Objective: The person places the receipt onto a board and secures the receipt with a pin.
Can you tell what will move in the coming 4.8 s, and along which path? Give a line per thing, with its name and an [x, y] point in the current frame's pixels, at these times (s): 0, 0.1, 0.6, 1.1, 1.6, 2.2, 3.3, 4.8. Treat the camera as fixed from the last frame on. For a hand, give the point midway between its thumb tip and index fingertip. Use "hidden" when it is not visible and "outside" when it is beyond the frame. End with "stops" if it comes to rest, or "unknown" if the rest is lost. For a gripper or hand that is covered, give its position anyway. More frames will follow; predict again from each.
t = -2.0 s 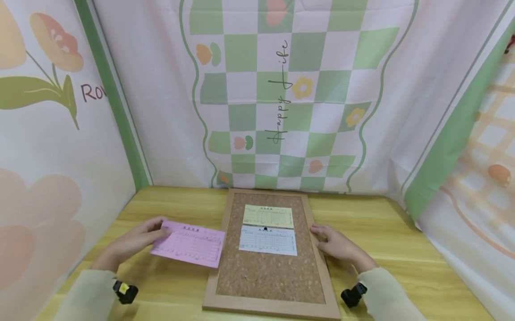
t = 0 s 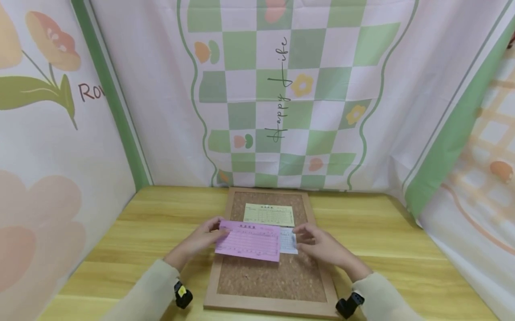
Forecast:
pink paper receipt: [249, 241] [250, 241] [257, 242] [259, 244] [263, 248] [267, 261] [268, 272] [268, 272]
left hand: [241, 228] [242, 228] [249, 230] [251, 230] [246, 235] [250, 252] [252, 265] [251, 265]
right hand: [305, 238] [303, 240] [298, 247] [299, 247] [302, 250] [306, 263] [306, 273] [306, 273]

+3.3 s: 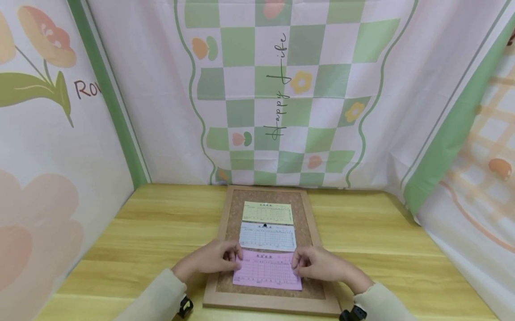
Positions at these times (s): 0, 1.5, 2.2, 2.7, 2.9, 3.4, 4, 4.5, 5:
right hand: [305, 271] [305, 271] [305, 270] [305, 269] [306, 265] [323, 256] [350, 256] [361, 265] [362, 267]

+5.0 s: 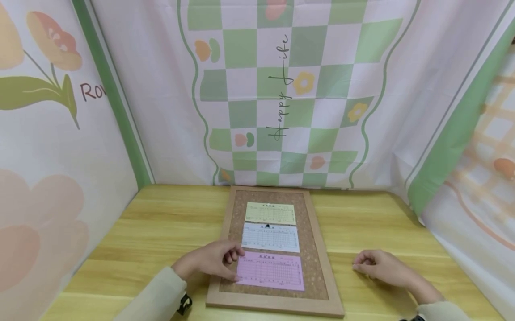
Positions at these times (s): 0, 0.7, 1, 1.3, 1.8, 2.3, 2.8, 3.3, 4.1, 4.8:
small push pin: hidden hidden hidden [353, 267] [348, 261] [337, 251] [323, 245] [307, 246] [288, 248] [272, 251]
right hand: [365, 267] [365, 267] [364, 266] [363, 264] [358, 260] [348, 253] [334, 246] [318, 244] [300, 247] [284, 252]

